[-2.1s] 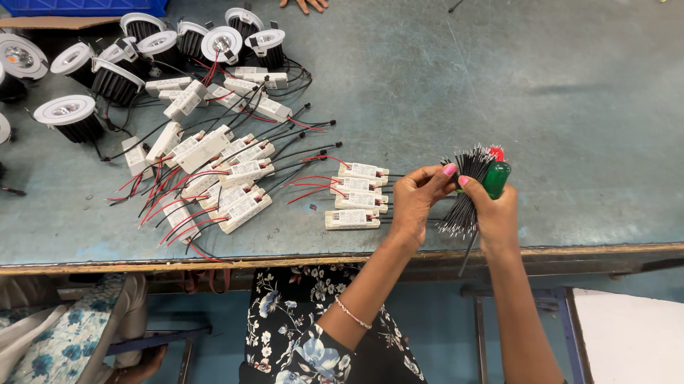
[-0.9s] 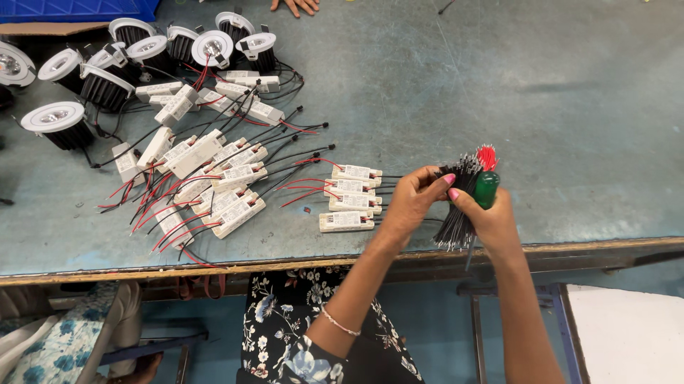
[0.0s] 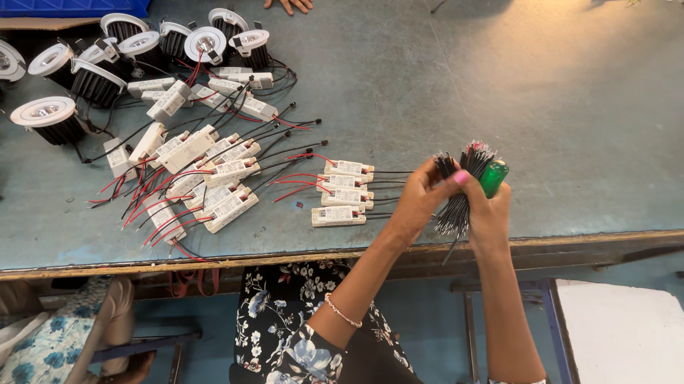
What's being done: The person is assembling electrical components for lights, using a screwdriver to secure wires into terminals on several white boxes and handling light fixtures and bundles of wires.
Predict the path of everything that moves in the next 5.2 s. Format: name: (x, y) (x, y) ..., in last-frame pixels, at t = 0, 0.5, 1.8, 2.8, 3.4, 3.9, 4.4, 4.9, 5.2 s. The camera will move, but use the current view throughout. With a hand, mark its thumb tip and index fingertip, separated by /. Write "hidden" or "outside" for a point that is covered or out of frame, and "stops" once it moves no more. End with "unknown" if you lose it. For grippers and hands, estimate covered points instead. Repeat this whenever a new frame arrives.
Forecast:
green-handled screwdriver: (484, 192) (481, 194) (482, 197) (477, 198) (478, 203) (510, 204) (486, 190) (531, 210) (533, 214)
thick bundle of black wires: (460, 194) (455, 193) (454, 198) (449, 197) (451, 198) (482, 193) (457, 186) (510, 192) (514, 197)
left hand: (459, 175)/(460, 172) (447, 162)/(453, 162) (442, 167)/(457, 177) (445, 169)/(454, 176) (457, 170)/(473, 170) (474, 179)/(476, 176) (450, 160)/(452, 165) (432, 116)/(424, 124) (462, 129)/(439, 142)
right hand: (464, 175)/(456, 176) (456, 178)/(452, 173) (460, 181)/(455, 184) (453, 180)/(448, 180) (458, 189)/(465, 205) (485, 186)/(484, 188) (462, 176)/(464, 181) (515, 184)/(509, 192) (514, 189)/(509, 198)

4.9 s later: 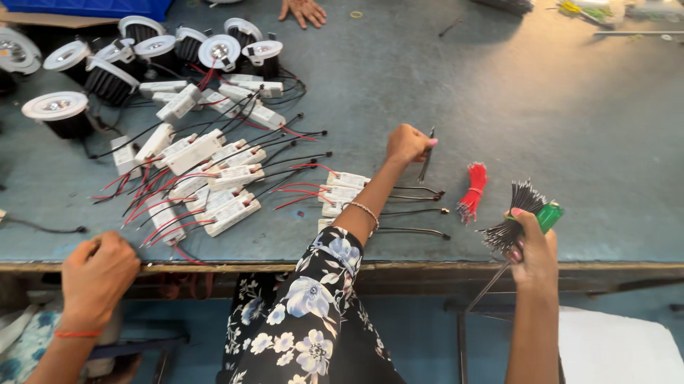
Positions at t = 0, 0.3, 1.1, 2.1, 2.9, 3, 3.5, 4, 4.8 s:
green-handled screwdriver: (531, 237) (534, 241) (519, 215) (387, 123) (523, 195) (525, 215) (500, 195) (492, 191) (488, 177)
thick bundle of black wires: (513, 219) (517, 224) (500, 210) (370, 107) (315, 56) stops
thick bundle of red wires: (472, 192) (472, 192) (472, 192) (472, 192) (472, 192) (470, 182) (473, 178) (470, 177) (452, 145)
left hand: (436, 136)/(428, 143) (466, 152)/(442, 162) (449, 122)/(449, 123) (312, 184)/(316, 187) (350, 176)/(356, 176) (391, 177)/(397, 180) (466, 166)/(470, 169) (459, 157)/(462, 162) (405, 95)/(408, 98)
right hand: (517, 210)/(510, 217) (516, 215)/(510, 223) (502, 195)/(507, 205) (365, 100)/(378, 104) (467, 181)/(499, 194) (473, 191)/(498, 204) (474, 176)/(479, 186) (469, 168)/(469, 173) (469, 155)/(468, 165)

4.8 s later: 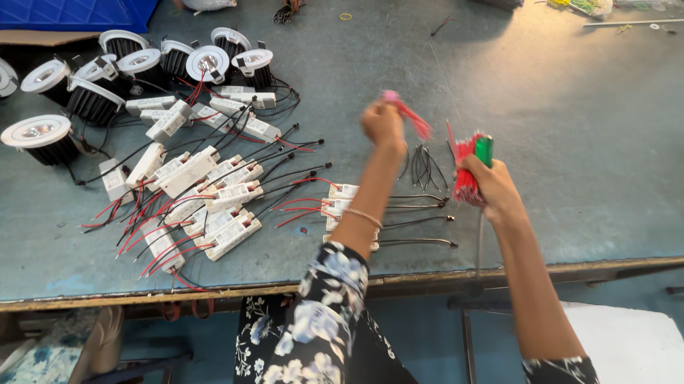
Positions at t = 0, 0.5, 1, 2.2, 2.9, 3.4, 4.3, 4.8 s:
green-handled screwdriver: (483, 181) (461, 116) (373, 89) (509, 181) (505, 189) (496, 185) (475, 175) (475, 165)
thick bundle of red wires: (465, 171) (422, 95) (329, 68) (157, 66) hidden hidden hidden hidden
small bunch of red wires: (413, 116) (421, 169) stops
left hand: (392, 97)/(396, 99) (392, 134)/(377, 143) (292, 229)/(293, 227) (298, 274)/(317, 266) (247, 258)/(275, 245) (301, 252)/(299, 268) (303, 238)/(306, 255) (310, 232)/(302, 217)
right hand: (463, 161)/(462, 170) (436, 94)/(444, 103) (346, 71)/(356, 74) (486, 179)/(496, 182) (489, 178)/(497, 178) unknown

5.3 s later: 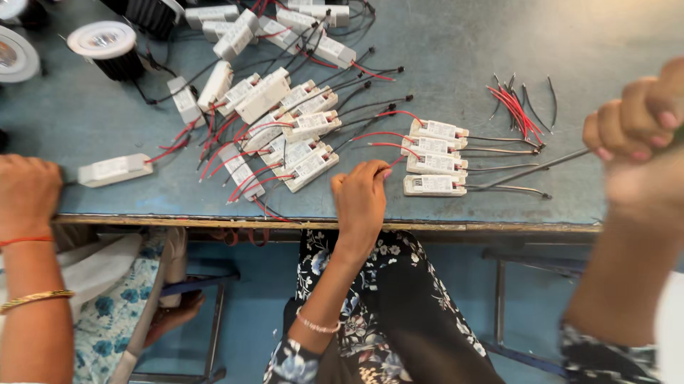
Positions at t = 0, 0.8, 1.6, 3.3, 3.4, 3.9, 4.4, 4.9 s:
green-handled screwdriver: (631, 142) (513, 145) (509, 139) hidden (575, 197) (578, 188) (555, 138) (567, 118)
single red wire: (393, 164) (395, 179) (398, 180) hidden hidden (404, 186) stops
left hand: (387, 172)/(388, 167) (404, 177)/(400, 178) (409, 179)/(403, 179) (411, 187)/(407, 183) (412, 190)/(408, 187) (396, 181)/(396, 183) (375, 178)/(383, 180) (377, 177)/(385, 181)
right hand: (660, 90)/(656, 130) (594, 128)/(544, 144) (590, 129)/(537, 139) (535, 154)/(547, 168) (548, 162)/(559, 175) (545, 138)/(544, 130) (522, 111)/(528, 115) (526, 99)/(557, 116)

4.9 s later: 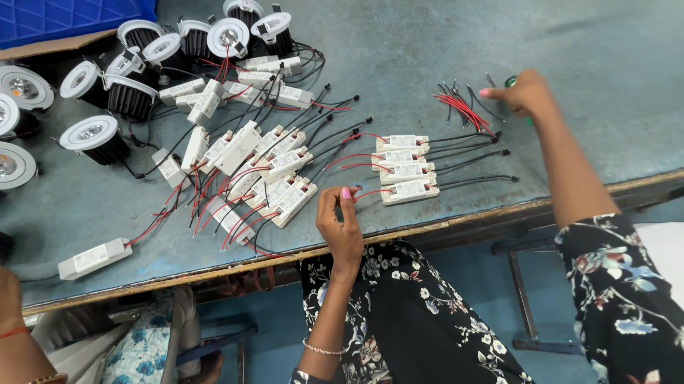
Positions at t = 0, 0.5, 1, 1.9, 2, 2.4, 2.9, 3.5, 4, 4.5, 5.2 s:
green-handled screwdriver: (524, 103) (495, 99) (553, 64) (464, 89) (473, 64) (445, 59) (427, 68) (422, 70) (421, 70) (415, 71) (424, 65)
few short black wires: hidden hidden (522, 33) (369, 107) (377, 105) (379, 116) (371, 131) stops
left hand: (345, 189)/(355, 192) (349, 190)/(359, 193) (351, 194)/(360, 197) (373, 106)/(385, 118) (374, 115)/(384, 116) (374, 131)/(382, 127) (378, 147)/(387, 144) (385, 139)/(378, 142) stops
right hand: (482, 95)/(514, 104) (467, 101)/(489, 95) (517, 31)/(531, 41) (432, 22)/(427, 38) outside outside/(449, 3) outside/(427, 23) outside/(420, 24) outside/(419, 24) (406, 1)/(409, 29) outside/(422, 17)

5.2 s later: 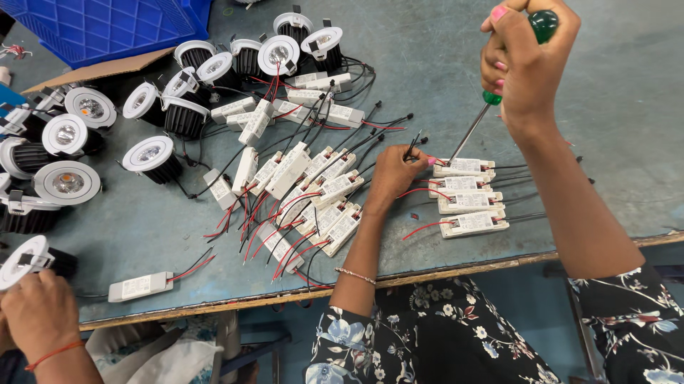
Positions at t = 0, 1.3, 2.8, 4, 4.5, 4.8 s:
green-handled screwdriver: (497, 91) (519, 118) (498, 124) (492, 120) (499, 122) (531, 136)
few short black wires: (413, 147) (404, 139) (417, 164) (423, 165) (420, 168) (413, 166)
left hand: (431, 162)/(422, 165) (408, 131)/(415, 147) (426, 178)/(422, 178) (435, 181)/(430, 179) (436, 172)/(428, 177) (415, 134)/(424, 139)
right hand: (501, 13)/(498, 36) (549, 32)/(540, 62) (515, 42)/(511, 64) (503, 45)/(505, 66) (517, 37)/(515, 68) (577, 48)/(568, 73)

